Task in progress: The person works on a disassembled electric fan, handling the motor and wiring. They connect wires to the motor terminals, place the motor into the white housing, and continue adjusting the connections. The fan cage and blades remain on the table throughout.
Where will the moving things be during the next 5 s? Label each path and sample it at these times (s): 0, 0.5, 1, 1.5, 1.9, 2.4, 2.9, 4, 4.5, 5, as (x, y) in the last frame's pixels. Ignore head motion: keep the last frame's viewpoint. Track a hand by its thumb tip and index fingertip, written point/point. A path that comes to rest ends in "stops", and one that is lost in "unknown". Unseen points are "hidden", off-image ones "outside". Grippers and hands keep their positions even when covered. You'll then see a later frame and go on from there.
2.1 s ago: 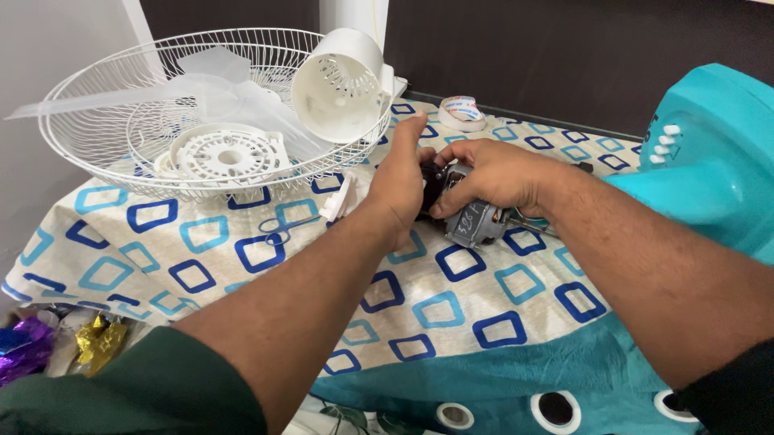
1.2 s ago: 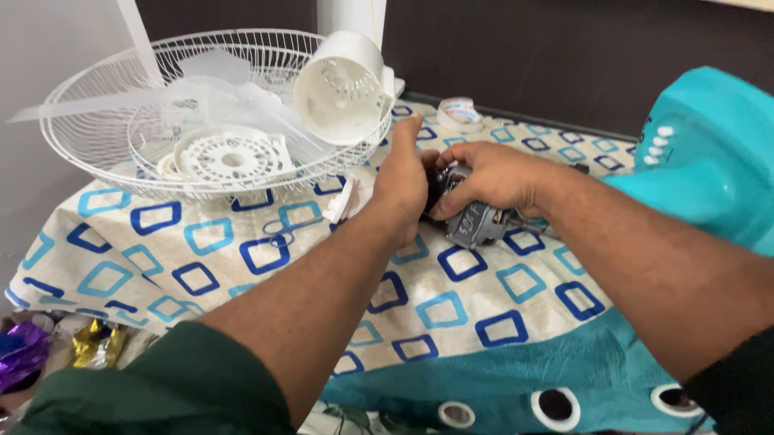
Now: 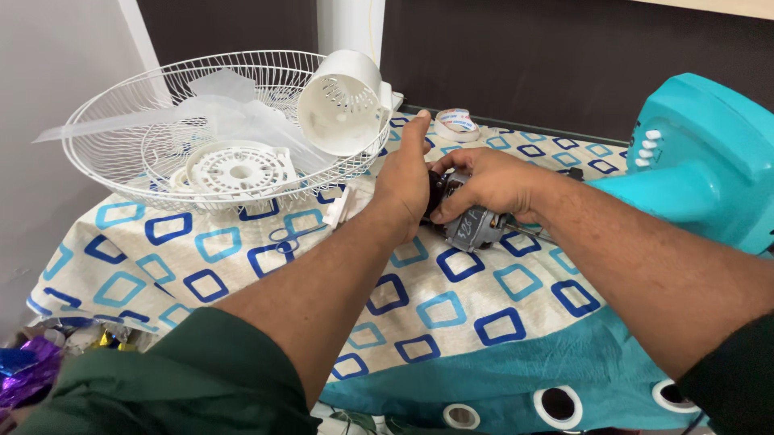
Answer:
grey metal fan motor: (470, 216) (462, 213) (461, 205) (462, 202) (453, 205) (459, 209) (454, 208) (463, 205) (497, 181) (508, 174)
white plastic motor housing: (342, 103) (342, 103) (350, 101) (347, 74) (310, 32) (292, 141) (300, 147) (329, 153) (371, 82) (446, 84)
left hand: (420, 116)/(428, 144) (409, 102)/(405, 108) (356, 55)/(332, 83) (339, 39)/(323, 73) (273, 24)/(301, 60) (236, 139)/(299, 157) (302, 160)/(307, 180) (346, 173)/(300, 187) (395, 89)/(324, 121) (466, 92)/(386, 119)
right hand: (442, 219)/(432, 180) (434, 206)/(444, 170) (439, 186)/(455, 167) (437, 186)/(456, 165) (433, 156)/(460, 152) (441, 197)/(439, 155) (433, 174)/(439, 136) (493, 190)/(503, 246) (530, 179)/(521, 235) (527, 184)/(522, 233)

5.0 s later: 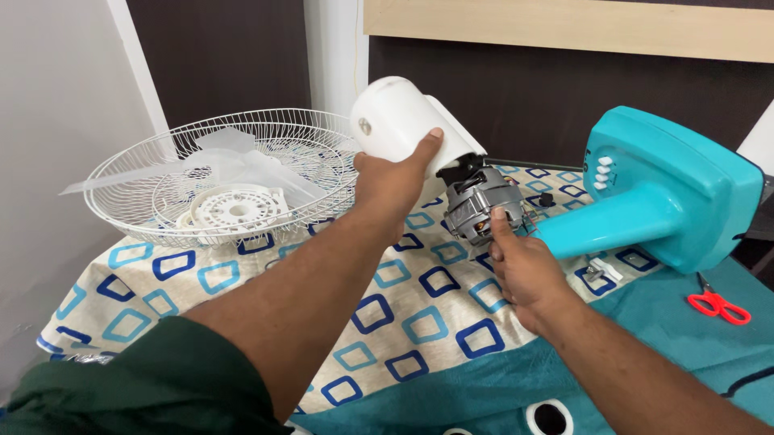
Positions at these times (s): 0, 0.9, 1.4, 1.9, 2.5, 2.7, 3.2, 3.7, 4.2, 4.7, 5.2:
grey metal fan motor: (483, 203) (493, 206) (506, 224) (507, 228) (486, 242) (483, 248) (486, 234) (463, 215) (453, 213) (451, 218) (451, 221)
white plastic motor housing: (411, 130) (456, 145) (472, 170) (468, 178) (461, 176) (474, 201) (462, 196) (454, 190) stops
left hand: (435, 135)/(369, 162) (481, 161)/(422, 164) (503, 192)/(433, 189) (501, 199)/(447, 210) (476, 181)/(392, 161) (484, 183)/(425, 182) (470, 180)/(420, 198) (430, 170)/(459, 197) (430, 172)/(461, 199) (428, 171)/(456, 194) (429, 174)/(453, 198)
right hand: (500, 211)/(501, 256) (498, 211)/(502, 253) (499, 219)/(500, 252) (492, 226)/(497, 256) (492, 228)/(498, 259) (486, 230)/(485, 255) (481, 230)/(479, 259) (454, 224)/(451, 248) (430, 233)/(447, 265) (597, 228)/(661, 225) (606, 210)/(599, 215)

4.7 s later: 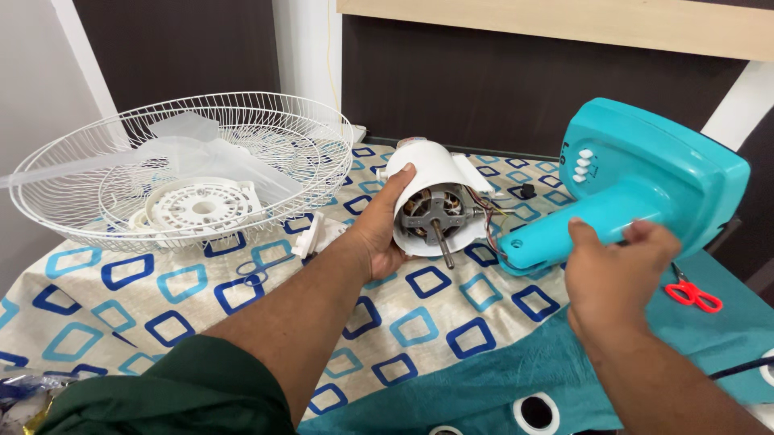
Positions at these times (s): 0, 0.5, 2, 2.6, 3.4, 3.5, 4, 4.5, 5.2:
grey metal fan motor: (433, 213) (433, 215) (448, 227) (430, 229) (445, 227) (441, 225) (424, 218) (433, 218) (433, 218)
white plastic motor housing: (434, 186) (435, 188) (453, 197) (434, 199) (444, 196) (442, 194) (429, 194) (436, 190) (429, 186)
left hand: (410, 164)/(437, 188) (411, 168)/(434, 191) (449, 176)/(426, 206) (407, 187)/(375, 185) (449, 245)/(460, 201) (447, 241)/(455, 200) (427, 227)/(434, 188) (432, 227)/(443, 190) (434, 243)/(438, 184)
right hand: (576, 222)/(636, 218) (583, 203)/(575, 208) (563, 200)/(561, 201) (569, 198)/(562, 200) (571, 202)/(561, 204) (574, 201)/(563, 203) (564, 201)/(560, 204) (550, 215)/(579, 215) (544, 227)/(588, 201)

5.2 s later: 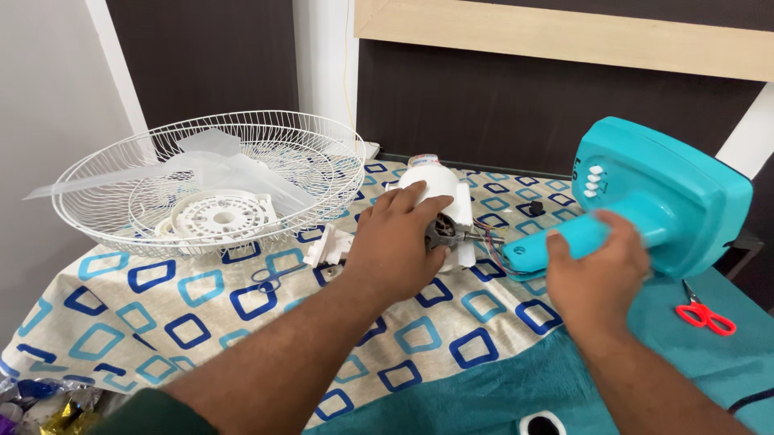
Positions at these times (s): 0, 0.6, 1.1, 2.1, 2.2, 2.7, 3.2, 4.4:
white plastic motor housing: (438, 199) (433, 204) (444, 223) stops
left hand: (443, 255)/(447, 198) (446, 283)/(447, 240) (456, 303)/(459, 274) (488, 234)/(490, 228) (481, 236)/(487, 232) (495, 220)/(496, 216) (506, 213)/(505, 212) (510, 219)/(503, 221)
right hand: (554, 242)/(599, 217) (492, 279)/(504, 271) (501, 293)/(516, 299) (547, 271)/(558, 242) (547, 269)/(555, 241) (539, 254)/(545, 247) (517, 235)/(523, 227) (518, 213)/(516, 207)

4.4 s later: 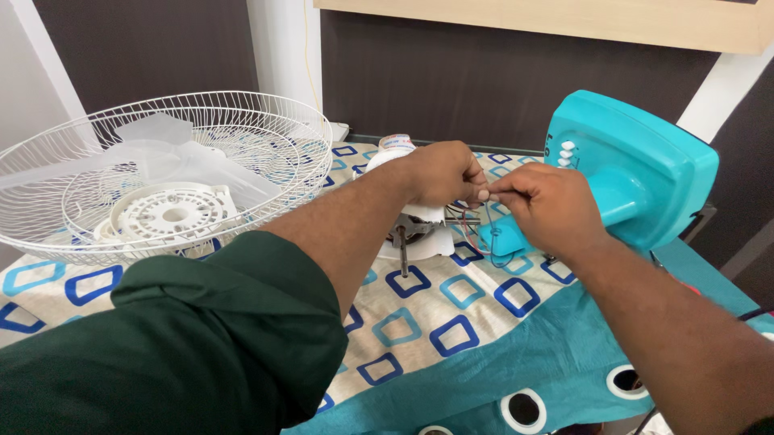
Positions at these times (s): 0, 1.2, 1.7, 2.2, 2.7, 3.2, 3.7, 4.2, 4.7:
left hand: (486, 199)/(480, 202) (483, 194)/(478, 196) (487, 193)/(473, 198) (486, 188)/(480, 194) (485, 184)/(483, 185) (481, 184)/(477, 182) (478, 183)/(478, 185) (480, 188)/(476, 186) (477, 184)/(471, 184)
right hand: (495, 193)/(492, 187) (494, 187)/(496, 192) (493, 178)/(500, 191) (496, 184)/(492, 174) (491, 178)/(497, 180) (496, 176)/(495, 187) (497, 185)/(497, 166) (492, 171)/(494, 190) (492, 192)/(496, 196)

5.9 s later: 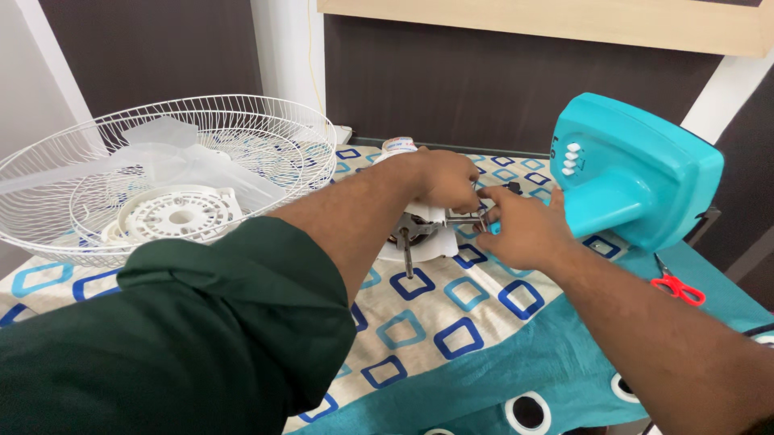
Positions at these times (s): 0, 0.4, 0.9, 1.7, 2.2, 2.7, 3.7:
left hand: (458, 211)/(468, 189) (456, 215)/(469, 178) (458, 211)/(467, 170) (458, 209)/(468, 187) (460, 209)/(469, 190) stops
right hand: (482, 243)/(482, 196) (485, 229)/(482, 189) (483, 225)/(481, 188) (487, 221)/(476, 207) (486, 209)/(479, 210) (481, 175)/(492, 159) (479, 179)/(483, 170)

